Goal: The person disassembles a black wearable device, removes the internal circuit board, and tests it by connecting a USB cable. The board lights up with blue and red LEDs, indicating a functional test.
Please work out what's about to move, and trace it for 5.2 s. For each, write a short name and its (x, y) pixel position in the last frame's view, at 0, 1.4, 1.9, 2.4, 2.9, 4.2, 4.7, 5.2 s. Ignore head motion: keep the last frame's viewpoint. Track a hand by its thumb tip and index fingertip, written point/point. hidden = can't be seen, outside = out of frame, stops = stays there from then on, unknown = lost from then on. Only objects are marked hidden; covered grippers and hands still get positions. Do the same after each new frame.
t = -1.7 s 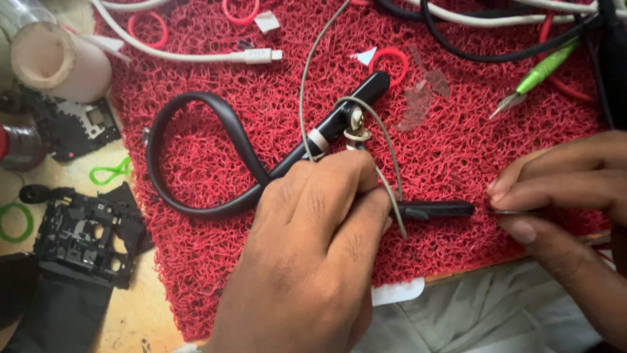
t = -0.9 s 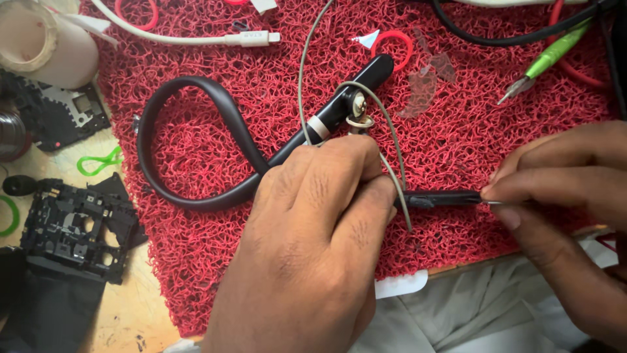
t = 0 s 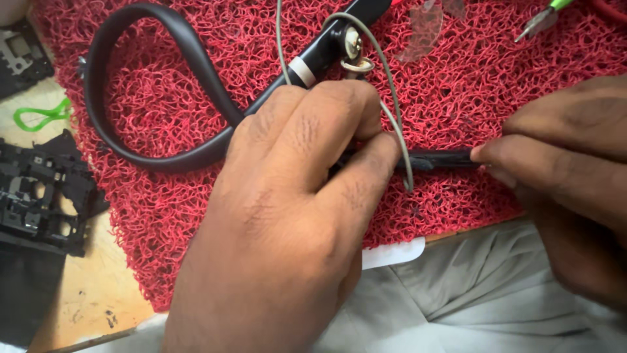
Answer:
black neckband earphones: (237, 120) (244, 96) (238, 107) (240, 117) (243, 111) (230, 125) (235, 128) (240, 123)
thin metal pry blade: (487, 166) (514, 132) (490, 150) hidden hidden hidden hidden hidden
left hand: (376, 188)/(388, 139) (415, 154)/(400, 130) (391, 170)/(403, 129) (375, 189)/(400, 148) (370, 196)/(397, 151) (365, 203)/(395, 151) (363, 211)/(402, 166) (369, 208)/(409, 163)
right hand: (500, 184)/(485, 154) (514, 149)/(508, 136) (507, 173)/(492, 140) (517, 189)/(479, 153) (499, 187)/(477, 148) (493, 199)/(472, 164) (503, 195)/(471, 169) (530, 211)/(472, 166)

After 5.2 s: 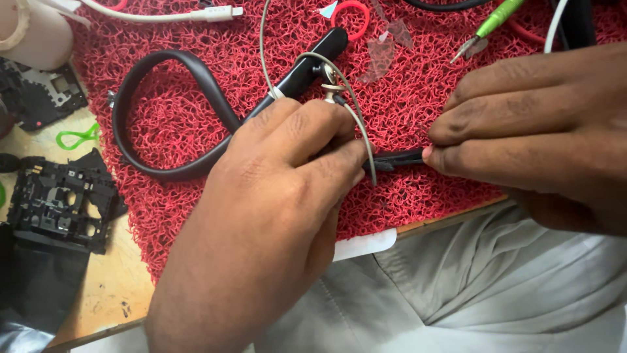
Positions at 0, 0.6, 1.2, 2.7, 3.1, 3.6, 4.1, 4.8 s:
black neckband earphones: (233, 126) (239, 121) (235, 123) (225, 122) (220, 120) (227, 124) (227, 120) (221, 125)
thin metal pry blade: hidden hidden hidden hidden (449, 161) (441, 164) (442, 160) (436, 154)
left hand: (345, 190)/(372, 148) (353, 184)/(375, 148) (345, 192)/(371, 159) (334, 186)/(365, 145) (340, 183)/(356, 152) (345, 189)/(362, 152) stops
right hand: (501, 189)/(440, 152) (486, 181)/(437, 153) (483, 178)/(437, 154) (450, 170)/(445, 150) (454, 179)/(443, 152) (447, 180)/(435, 152) (445, 175)/(438, 150) (430, 161)/(431, 151)

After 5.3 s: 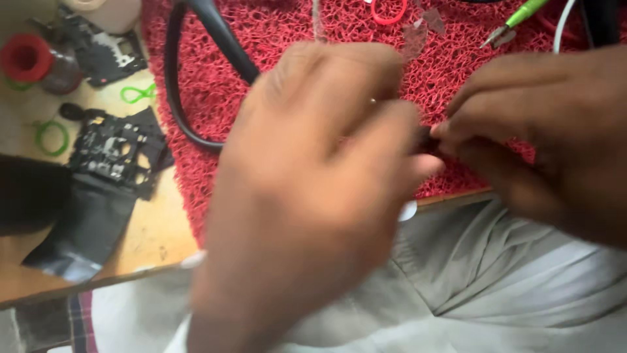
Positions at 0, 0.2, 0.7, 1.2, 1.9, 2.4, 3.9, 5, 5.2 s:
black neckband earphones: (247, 73) (260, 57) (255, 78) (233, 75) (239, 66) (247, 64) (207, 98) (193, 121) (196, 122)
thin metal pry blade: (449, 134) (448, 131) (450, 136) (485, 109) (454, 139) (439, 139) hidden hidden hidden
left hand: (416, 172)/(401, 132) (411, 134)/(416, 103) (387, 136)/(379, 136) (373, 136)/(352, 140) (386, 124)/(365, 136) (392, 122)/(379, 126) (388, 118)/(384, 107) (373, 130)/(380, 120) (373, 133)/(379, 117)
right hand: (454, 150)/(451, 141) (447, 137)/(446, 116) (447, 147)/(443, 120) (483, 111)/(473, 100) (457, 148)/(443, 126) (442, 148)/(430, 126) (427, 124)/(400, 110) (457, 138)/(407, 128) (430, 141)/(404, 115)

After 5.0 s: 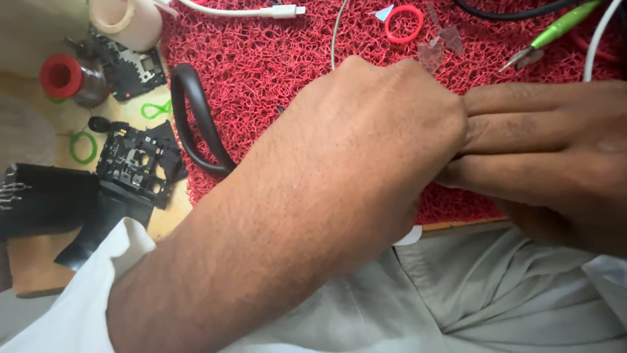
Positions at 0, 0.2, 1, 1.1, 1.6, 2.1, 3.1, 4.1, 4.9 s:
black neckband earphones: (216, 147) (219, 147) (204, 145) (208, 144) (210, 145) (205, 146) (204, 154) (179, 164) outside
thin metal pry blade: hidden hidden (426, 165) (429, 167) (427, 167) (425, 169) hidden (427, 186) (444, 228)
left hand: (397, 163)/(405, 153) (396, 165)/(403, 149) (395, 175)/(402, 127) (392, 172)/(401, 128) (399, 177)/(404, 128) (410, 170)/(400, 133) (401, 173)/(395, 148) (386, 182)/(371, 175) unknown
right hand: (487, 173)/(433, 162) (457, 176)/(431, 149) (477, 161)/(447, 146) (471, 159)/(443, 147) (467, 160)/(443, 148) (471, 160)/(444, 150) (479, 174)/(446, 154) (470, 172)/(448, 155) (441, 197)/(456, 171)

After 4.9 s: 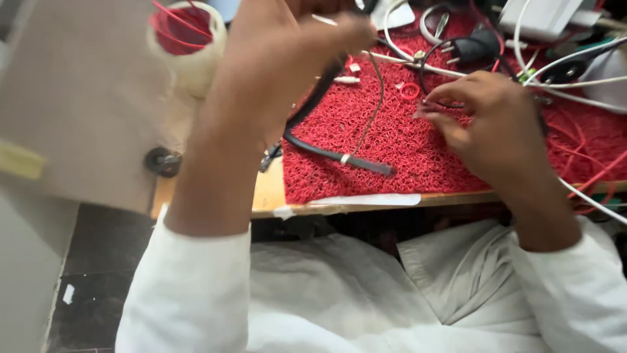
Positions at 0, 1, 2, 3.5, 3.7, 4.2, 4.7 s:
black neckband earphones: (299, 118) (465, 241) (470, 236) (464, 245) (470, 256) (473, 245) (456, 237)
thin metal pry blade: (425, 109) (414, 33) stops
left hand: (375, 26)/(368, 9) (471, 275)/(464, 229) (455, 260)/(447, 237) (441, 255)/(456, 243) (448, 269)/(463, 252) (458, 258)/(458, 245) (451, 249)/(439, 239)
right hand: (424, 116)/(433, 94) (512, 257)/(520, 209) (524, 225)/(518, 212) (476, 259)/(492, 238) (485, 265)/(505, 248) (484, 238)/(498, 236) (473, 237)/(478, 222)

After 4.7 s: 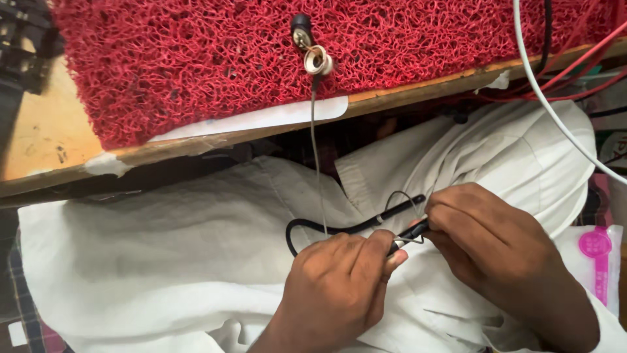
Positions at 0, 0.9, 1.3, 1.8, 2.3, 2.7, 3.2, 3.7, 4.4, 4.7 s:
black neckband earphones: (407, 235) (393, 231) (410, 262) (394, 293) (382, 311) (349, 294) hidden outside outside hidden
left hand: (399, 254)/(384, 242) (393, 243)/(384, 238) (396, 280)/(383, 257) (406, 339)/(360, 286) (370, 336)/(358, 328) (333, 315)/(324, 305) unknown
right hand: (431, 230)/(434, 212) (423, 226)/(418, 203) (435, 255)/(450, 218) (426, 288)/(414, 252) (418, 303)/(406, 277) (396, 265)/(391, 214) outside outside outside unknown

